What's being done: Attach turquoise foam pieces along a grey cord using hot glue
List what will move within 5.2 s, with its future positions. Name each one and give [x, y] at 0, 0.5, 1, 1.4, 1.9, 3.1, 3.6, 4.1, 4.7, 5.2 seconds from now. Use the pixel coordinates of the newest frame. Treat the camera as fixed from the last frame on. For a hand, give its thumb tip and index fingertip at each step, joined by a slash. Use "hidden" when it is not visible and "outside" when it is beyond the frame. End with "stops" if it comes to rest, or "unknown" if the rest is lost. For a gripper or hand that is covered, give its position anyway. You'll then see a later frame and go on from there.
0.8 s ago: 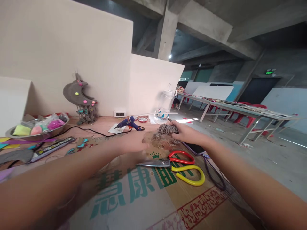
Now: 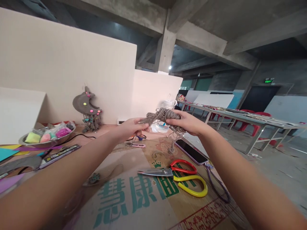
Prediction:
grey cord bundle: [165, 116] [166, 115] [164, 117] [164, 120] [168, 122] [163, 134] [158, 136] stops
left hand: [150, 125]/[151, 123] [151, 138]/[149, 144] unknown
right hand: [167, 121]/[162, 116] [170, 120]/[167, 116] [166, 122]/[164, 117] [165, 125]/[162, 120] [172, 127]/[166, 120] [170, 136]/[172, 135] unknown

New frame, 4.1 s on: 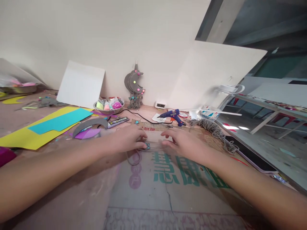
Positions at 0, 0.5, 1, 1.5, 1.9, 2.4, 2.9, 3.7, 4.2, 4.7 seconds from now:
turquoise foam flower with grey cord: [147, 146] [147, 146] [147, 146] [147, 146] [147, 146] [146, 146] [146, 134] [117, 73] [152, 126] [156, 143]
left hand: [147, 145]/[146, 142] [134, 139]/[135, 139] [116, 127]/[123, 127] [124, 141]/[126, 142] [131, 134]/[129, 138] [146, 147]/[145, 146] [147, 136]/[147, 136] [118, 74]/[115, 80] [152, 125]/[148, 134] [155, 144]/[153, 149]
right hand: [165, 141]/[163, 137] [170, 132]/[166, 133] [178, 127]/[178, 130] [215, 99]/[211, 95] [230, 94]/[220, 95] [175, 127]/[171, 126] [165, 138]/[161, 132] [165, 149]/[163, 152] [169, 136]/[162, 132] [160, 143]/[159, 144]

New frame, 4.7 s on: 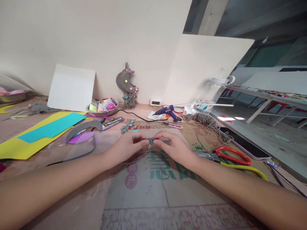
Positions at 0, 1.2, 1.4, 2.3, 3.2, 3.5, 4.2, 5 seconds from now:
turquoise foam flower with grey cord: [151, 141] [149, 139] [149, 137] [154, 135] [150, 139] [150, 138] stops
blue hot glue gun: [167, 111] [167, 111] [167, 111] [167, 111] [167, 111] [167, 111] hidden [181, 124]
left hand: [149, 141]/[148, 146] [148, 137]/[146, 141] [147, 136]/[146, 139] [133, 124]/[135, 124] [148, 138]/[147, 144] [148, 138]/[148, 142] [148, 137]/[147, 140] [147, 137]/[145, 138]
right hand: [155, 140]/[154, 141] [156, 140]/[156, 145] [156, 140]/[157, 148] [160, 135]/[159, 141] [155, 143]/[156, 149] [161, 134]/[165, 141] unknown

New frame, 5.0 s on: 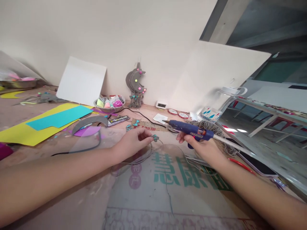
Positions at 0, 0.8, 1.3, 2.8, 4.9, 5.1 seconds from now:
blue hot glue gun: [190, 130] [182, 145] stops
right hand: [183, 133]/[180, 138] [175, 150]/[180, 151] [173, 150]/[179, 152] [174, 150]/[180, 153] [175, 148]/[177, 148] [176, 147]/[177, 148]

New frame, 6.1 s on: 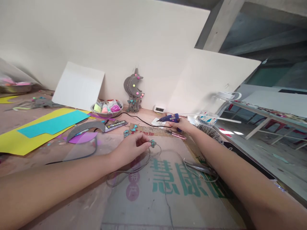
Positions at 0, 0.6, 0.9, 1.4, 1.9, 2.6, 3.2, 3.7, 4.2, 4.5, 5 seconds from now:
left hand: [151, 144]/[149, 145] [152, 144]/[149, 146] [152, 145]/[149, 147] [151, 145]/[149, 148] [151, 144]/[150, 147] [151, 145]/[149, 147] [151, 145]/[149, 147] [152, 148]/[150, 151] [153, 150]/[153, 147] [155, 151]/[154, 147] [156, 151]/[155, 154]
right hand: [169, 123]/[172, 125] [178, 128]/[175, 124] [178, 127]/[174, 124] [179, 130]/[178, 126] [159, 144]/[160, 137] [161, 145]/[160, 149] [159, 148]/[159, 147] [159, 147]/[157, 149] [157, 147]/[156, 152] stops

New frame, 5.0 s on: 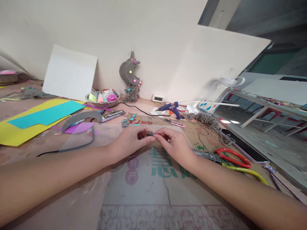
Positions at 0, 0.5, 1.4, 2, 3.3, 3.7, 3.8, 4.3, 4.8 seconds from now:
right hand: [155, 136]/[154, 138] [155, 136]/[153, 138] [154, 139]/[153, 134] [155, 135]/[154, 139] [155, 133]/[155, 131] [155, 134]/[156, 133] [155, 134]/[156, 133] [155, 134]/[157, 133] [155, 134]/[156, 138]

